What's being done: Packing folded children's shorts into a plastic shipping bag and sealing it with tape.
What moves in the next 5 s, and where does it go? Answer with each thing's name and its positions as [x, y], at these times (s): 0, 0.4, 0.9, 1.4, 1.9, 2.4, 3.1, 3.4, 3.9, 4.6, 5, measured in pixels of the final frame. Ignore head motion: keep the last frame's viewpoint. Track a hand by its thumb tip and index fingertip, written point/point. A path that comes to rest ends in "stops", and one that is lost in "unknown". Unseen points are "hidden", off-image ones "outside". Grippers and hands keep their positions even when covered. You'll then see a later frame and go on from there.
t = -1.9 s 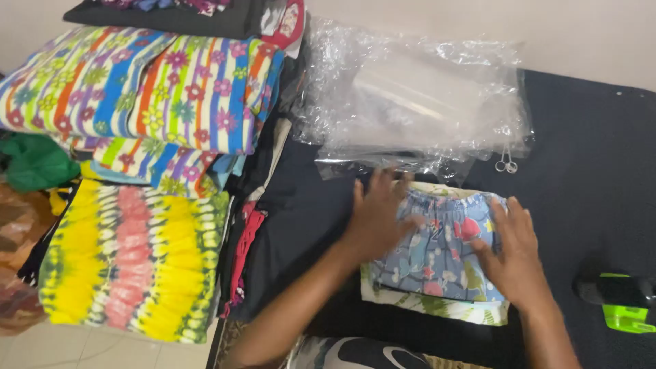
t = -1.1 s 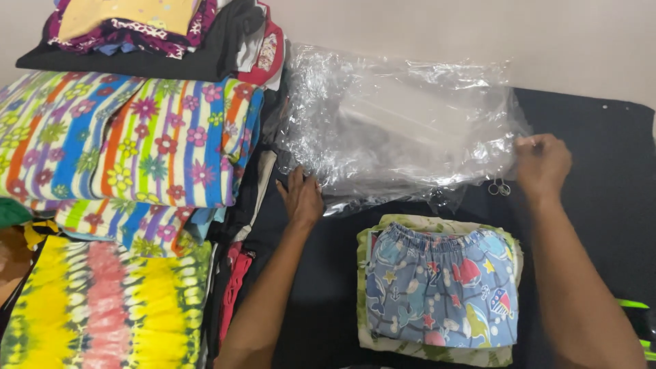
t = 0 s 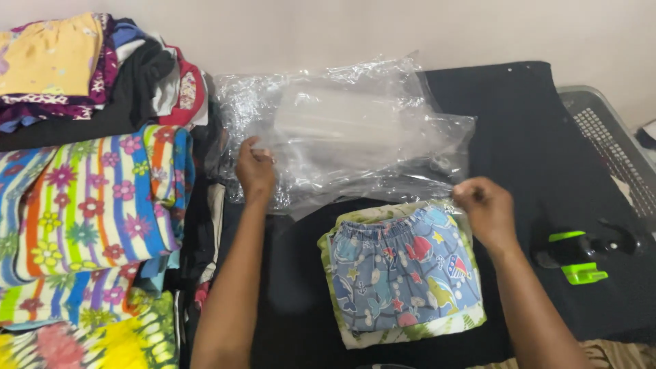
stack of folded children's shorts, blue sea-print pair on top: [402, 274] [402, 274] [402, 274] [402, 274] [399, 263] [415, 275] [459, 274] [459, 274] [443, 280] [445, 285] [454, 289]
clear plastic bag: [369, 159] [357, 146] [360, 140] [356, 132] [332, 156] stops
left hand: [268, 154]/[260, 140] [262, 146]/[256, 136] [254, 121]/[252, 113] [255, 84]/[242, 50] [303, 287]/[302, 268] [373, 266]/[334, 229] [398, 233]/[383, 211] [365, 275]/[340, 266] [376, 303]/[347, 306] [383, 280]/[363, 274] [399, 276]/[378, 268]
right hand: [454, 193]/[456, 192] [430, 169]/[439, 167] [432, 142]/[436, 143] [404, 154]/[397, 149] [476, 202]/[461, 202] [474, 264]/[465, 256] [572, 308]/[586, 284] [477, 248]/[498, 194] [438, 230]/[451, 189] [439, 237]/[449, 209] [461, 239]/[455, 229]

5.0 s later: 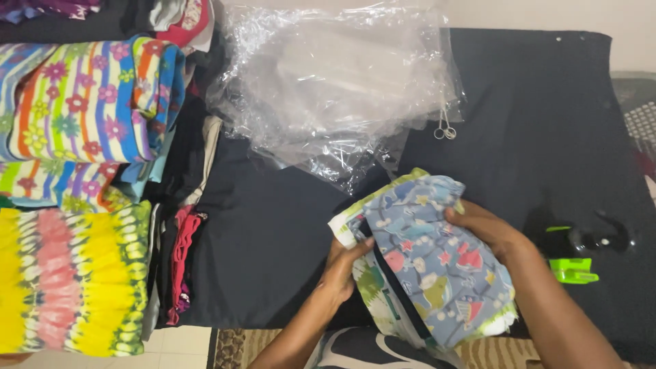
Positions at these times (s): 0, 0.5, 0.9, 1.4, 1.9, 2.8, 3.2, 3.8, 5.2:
stack of folded children's shorts, blue sea-print pair on top: [428, 259] [434, 261] [434, 258] [421, 265] [411, 268] [399, 262] [397, 260] [395, 253] [387, 250]
clear plastic bag: [330, 113] [330, 113] [324, 109] [304, 147] [296, 157] [300, 144] [298, 147] [297, 154] [281, 151]
left hand: [375, 235]/[359, 225] [339, 193]/[327, 191] [326, 173]/[325, 164] [304, 225]/[306, 206] [318, 194]/[317, 196] [336, 178]/[339, 180] [354, 196]/[350, 195] [360, 216]/[349, 186] [345, 200]/[341, 199]
right hand: [449, 214]/[449, 204] [445, 228]/[447, 206] [431, 231]/[449, 204] [431, 244]/[425, 196] [423, 238]/[408, 187] [387, 230]/[376, 175] [384, 223]/[374, 179] [358, 211]/[365, 174] [369, 196]/[368, 173]

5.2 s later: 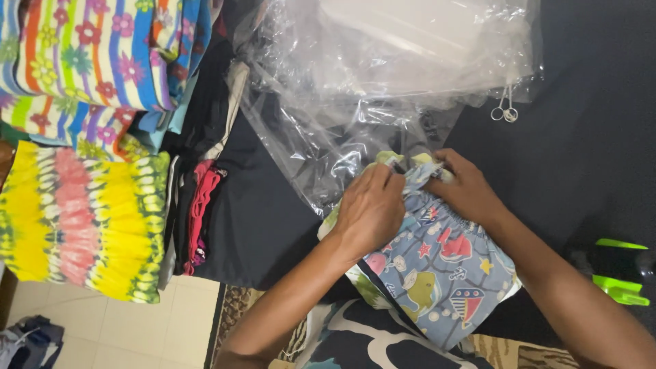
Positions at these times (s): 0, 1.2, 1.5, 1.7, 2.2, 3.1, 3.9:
stack of folded children's shorts, blue sea-print pair on top: [428, 251] [425, 254] [425, 256] [424, 256] [432, 257] [434, 251] [421, 232]
clear plastic bag: [346, 125] [347, 128] [352, 129] [357, 134] [374, 129] [380, 126] [375, 111]
left hand: [400, 191]/[396, 190] [380, 196]/[374, 190] [326, 211]/[315, 204] [315, 224]/[311, 221] [329, 223]/[327, 219] [329, 222]/[337, 219] [342, 201]/[348, 198]
right hand: [422, 188]/[426, 161] [413, 202]/[428, 181] [419, 200]/[436, 184] [424, 200]/[442, 186] [448, 202]/[460, 190] [462, 198]/[471, 183] [394, 223]/[428, 155]

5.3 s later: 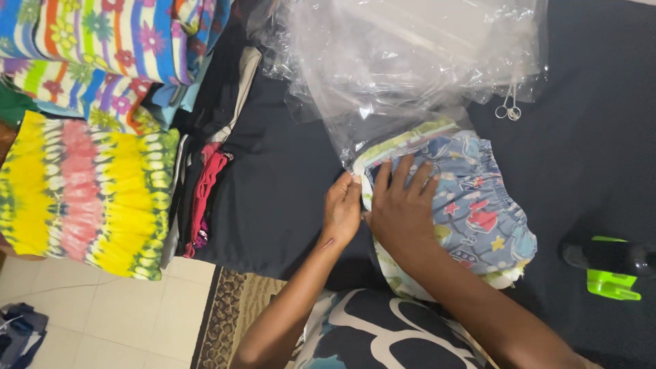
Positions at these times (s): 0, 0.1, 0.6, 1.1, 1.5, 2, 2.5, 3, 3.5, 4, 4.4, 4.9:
stack of folded children's shorts, blue sea-print pair on top: [449, 208] [448, 208] [451, 205] [446, 214] [448, 215] [454, 212] [452, 209] [445, 212] [445, 214] [443, 210] [440, 211] [402, 209]
clear plastic bag: [381, 100] [381, 101] [376, 105] [373, 105] [379, 101] [394, 94] [407, 93] [397, 98] [396, 101] [393, 101] [386, 97] [397, 87]
left hand: [357, 181]/[365, 194] [358, 178]/[367, 192] [366, 200]/[368, 211] [363, 213]/[353, 220] [406, 186]/[407, 155] [440, 147]/[435, 151] [456, 166]/[453, 157] [471, 152]/[469, 147] [472, 170]/[468, 155] [472, 184]/[469, 168] [373, 207]/[340, 181] [359, 188]/[345, 167]
right hand: [372, 214]/[389, 160] [374, 200]/[390, 160] [374, 187]/[388, 156] [380, 228]/[390, 180] [415, 197]/[451, 154] [418, 199]/[445, 158] [467, 188]/[467, 161] [465, 190]/[472, 154] [463, 192]/[466, 159] [469, 190]/[468, 157] [495, 170]/[492, 146] [450, 180]/[450, 168]

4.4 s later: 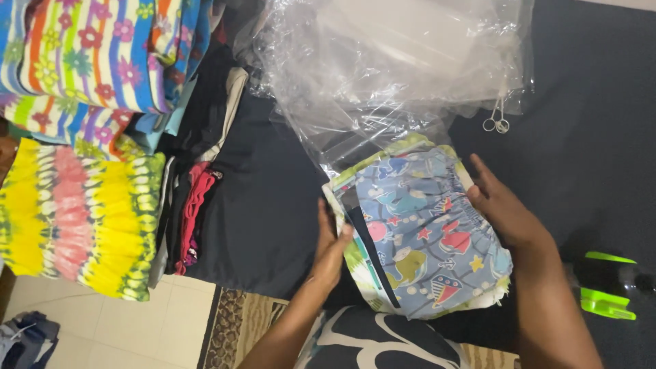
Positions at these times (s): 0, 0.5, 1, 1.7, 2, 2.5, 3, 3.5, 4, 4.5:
stack of folded children's shorts, blue sea-print pair on top: [418, 230] [383, 227] [376, 235] [368, 232] [371, 231] [371, 231] [374, 235] [375, 226] [373, 225] [378, 228]
clear plastic bag: [361, 118] [371, 108] [369, 119] [363, 123] [368, 124] [370, 129] [376, 132] [373, 124] [369, 130] [375, 129]
left hand: [350, 227]/[322, 200] [341, 206]/[328, 185] [309, 181]/[311, 175] [332, 200]/[313, 177] [330, 210]/[323, 193] [326, 188]/[314, 171] [329, 220]/[320, 197] [335, 205]/[303, 171] [360, 218]/[304, 180] [361, 216]/[303, 184]
right hand: [469, 189]/[472, 162] [428, 199]/[431, 185] [438, 190]/[435, 185] [434, 200]/[430, 199] [433, 218]/[432, 214] [435, 214]/[436, 212] [431, 242]/[427, 239] [426, 214]/[431, 207] [389, 202]/[392, 193] [387, 218]/[393, 221]

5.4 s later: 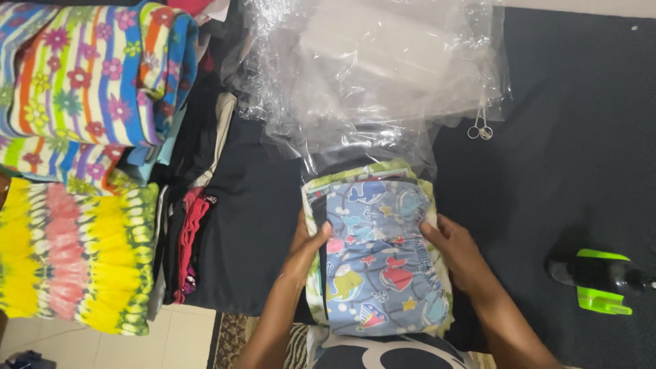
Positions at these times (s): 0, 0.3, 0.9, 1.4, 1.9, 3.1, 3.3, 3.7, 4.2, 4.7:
stack of folded children's shorts, blue sea-print pair on top: [377, 249] [377, 255] [371, 235] [371, 231] [367, 232] [369, 228] [370, 232] [375, 237] [374, 252] [369, 250]
clear plastic bag: [367, 154] [365, 159] [359, 148] [357, 148] [353, 148] [356, 154] [356, 156] [362, 157] [363, 171] [353, 172]
left hand: [332, 224]/[311, 201] [338, 253]/[323, 215] [340, 257]/[314, 209] [338, 249]/[298, 215] [403, 299]/[409, 265] [348, 259]/[309, 235] [336, 261]/[299, 230] [312, 231]/[294, 210] [337, 263]/[315, 213] [315, 292]/[319, 238]
right hand: [423, 228]/[422, 220] [422, 250]/[422, 242] [417, 237]/[423, 217] [421, 231]/[436, 218] [425, 209]/[421, 205] [344, 265]/[346, 239] [352, 275]/[352, 250] [440, 207]/[449, 187] [413, 258]/[424, 213] [421, 272]/[425, 225]

